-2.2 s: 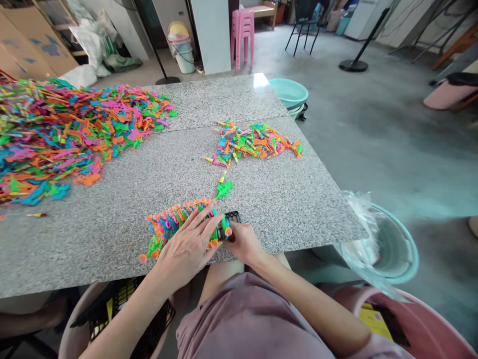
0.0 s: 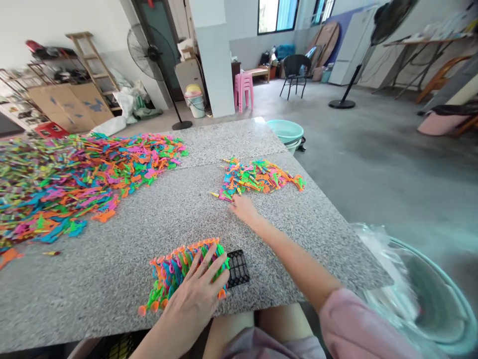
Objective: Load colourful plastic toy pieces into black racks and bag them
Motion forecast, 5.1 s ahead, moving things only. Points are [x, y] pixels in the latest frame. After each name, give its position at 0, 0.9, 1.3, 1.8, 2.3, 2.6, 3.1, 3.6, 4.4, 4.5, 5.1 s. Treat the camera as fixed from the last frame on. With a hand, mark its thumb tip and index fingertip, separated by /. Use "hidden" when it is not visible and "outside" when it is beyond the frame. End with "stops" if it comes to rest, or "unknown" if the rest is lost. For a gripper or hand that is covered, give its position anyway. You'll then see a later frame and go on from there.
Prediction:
black plastic rack with toy pieces: [200, 276] [194, 281] [192, 283] [193, 284] [189, 283] [189, 280] [187, 285] [181, 283] [186, 279] [185, 280] [190, 280]
pink and green toy bunch: [225, 195] [221, 212] [233, 214] [239, 225] [230, 264] [239, 262] hidden hidden hidden hidden hidden
green toy bunch with orange tips: hidden hidden hidden hidden hidden hidden hidden hidden [255, 209] [256, 208] [228, 253]
left hand: [222, 288]/[227, 277] [235, 304]/[234, 273] [233, 310]/[225, 286] [233, 308]/[227, 285] [229, 299]/[234, 256] [228, 299]/[236, 251] [222, 291]/[231, 251] [214, 283]/[220, 267] [213, 292]/[230, 272] stops
right hand: [230, 210]/[228, 204] [225, 220]/[216, 221] [238, 220]/[235, 220] [242, 234]/[244, 230] [232, 277]/[228, 273] [228, 278]/[228, 275] [226, 287]/[223, 275] [239, 241]/[237, 231] [264, 211]/[267, 209] [260, 213]/[264, 208] [225, 257]/[222, 252]

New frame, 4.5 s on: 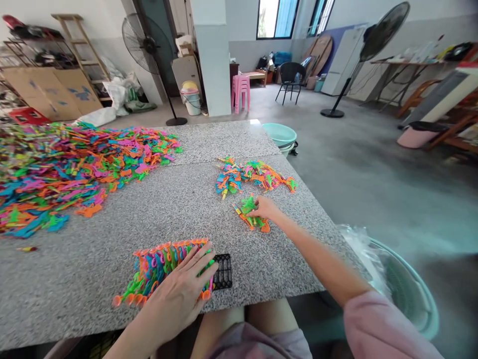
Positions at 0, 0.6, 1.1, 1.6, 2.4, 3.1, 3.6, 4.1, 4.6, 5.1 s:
black plastic rack with toy pieces: [177, 275] [182, 276] [180, 273] [179, 272] [177, 274] [176, 273] [175, 272] [166, 278] [169, 277] [174, 268]
green toy bunch with orange tips: [249, 206] [220, 250] [215, 251] [211, 251] hidden hidden hidden hidden hidden hidden
orange and green toy bunch: [249, 220] [249, 220] [249, 220] [249, 220] [249, 220] [241, 265] [217, 275] [206, 279] hidden hidden
orange and green toy bunch: hidden hidden hidden hidden hidden [288, 192] [288, 192] [288, 192] [287, 196] [267, 205]
left hand: [204, 286]/[223, 268] [207, 287]/[222, 267] [206, 284]/[224, 265] [208, 284]/[221, 269] [205, 285]/[220, 268] [210, 280]/[217, 260] [208, 279]/[219, 260] [212, 277]/[223, 258] [207, 277]/[217, 260] [205, 281]/[216, 265]
right hand: [253, 212]/[257, 207] [217, 254]/[214, 249] [216, 254]/[213, 245] [212, 255]/[209, 249] [216, 202]/[211, 192] [234, 270]/[235, 265] [221, 277]/[220, 272] [215, 280]/[211, 271] [274, 206]/[277, 201] [273, 204]/[269, 206]

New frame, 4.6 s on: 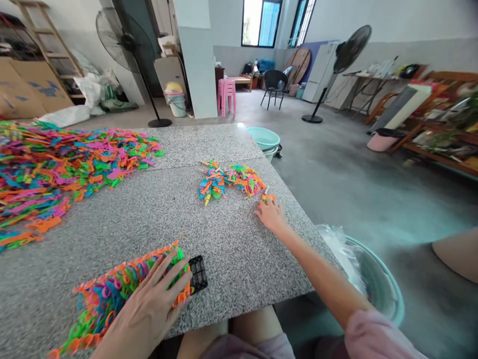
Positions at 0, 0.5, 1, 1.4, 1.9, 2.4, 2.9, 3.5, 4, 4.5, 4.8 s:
black plastic rack with toy pieces: [138, 297] [144, 286] [140, 293] [137, 293] [136, 291] [139, 290] [136, 292] [134, 292] [134, 290] [133, 295] [133, 293]
orange and green toy bunch: [268, 199] [248, 209] [194, 253] [180, 259] hidden hidden hidden hidden hidden hidden hidden
blue and orange toy bunch: hidden hidden hidden hidden [209, 212] [220, 222] [205, 270] hidden hidden hidden hidden
green and orange toy bunch: hidden hidden hidden hidden hidden hidden hidden hidden [225, 207] [217, 235] [199, 256]
left hand: [184, 292]/[195, 271] [180, 297]/[194, 277] [179, 295]/[193, 276] [181, 292]/[195, 276] [180, 293]/[195, 274] [182, 295]/[195, 276] [182, 295]/[194, 281] [188, 292]/[197, 274] [187, 295]/[194, 277] [179, 307]/[192, 287] [178, 305]/[192, 286]
right hand: [258, 209]/[260, 203] [256, 207]/[252, 209] [193, 262]/[190, 258] [194, 261]/[186, 256] [217, 223]/[212, 223] [221, 239]/[223, 236] [199, 285]/[202, 277] [202, 257]/[203, 248] [226, 222]/[229, 220] [207, 258]/[214, 258] [194, 264]/[191, 262]

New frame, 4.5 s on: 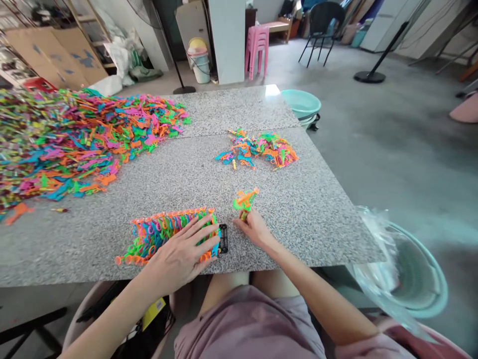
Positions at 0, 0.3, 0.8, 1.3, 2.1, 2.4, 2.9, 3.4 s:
green and orange toy bunch: [244, 202] [227, 219] [216, 221] hidden hidden hidden hidden hidden
pink and blue toy bunch: hidden hidden hidden hidden [244, 228] [228, 232] hidden hidden
blue and orange toy bunch: [224, 158] [224, 158] [224, 158] [224, 158] [224, 158] [224, 158] [226, 171] [215, 187]
left hand: [212, 254]/[223, 241] [212, 253]/[223, 241] [213, 252]/[222, 241] [210, 251]/[220, 240] [215, 248]/[222, 237] [216, 248]/[224, 232] [217, 247]/[225, 233] [213, 222]/[207, 185]
right hand: [234, 221]/[241, 222] [222, 225]/[220, 223] [216, 223]/[213, 223] unknown

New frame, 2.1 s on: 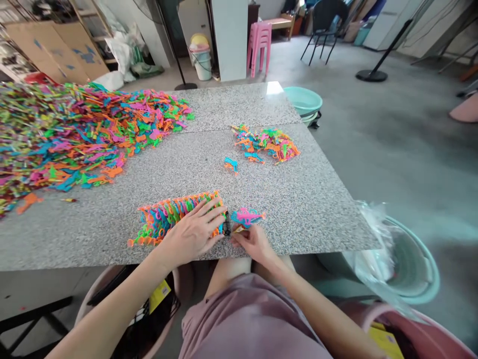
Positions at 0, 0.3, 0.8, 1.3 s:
pink and blue toy bunch: [246, 217] [231, 222] hidden hidden
blue and orange toy bunch: [231, 165] [231, 165] [229, 162] [218, 170]
left hand: [221, 234]/[227, 223] [221, 234]/[229, 219] [222, 232]/[230, 220] [220, 206]/[213, 172]
right hand: [231, 234]/[232, 232] [229, 232]/[227, 231] [230, 177]/[233, 166] [229, 186]/[227, 183]

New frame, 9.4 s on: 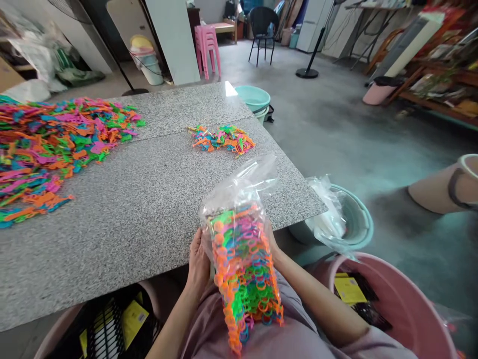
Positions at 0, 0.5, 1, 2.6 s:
clear plastic bag: hidden hidden [246, 233] [246, 248]

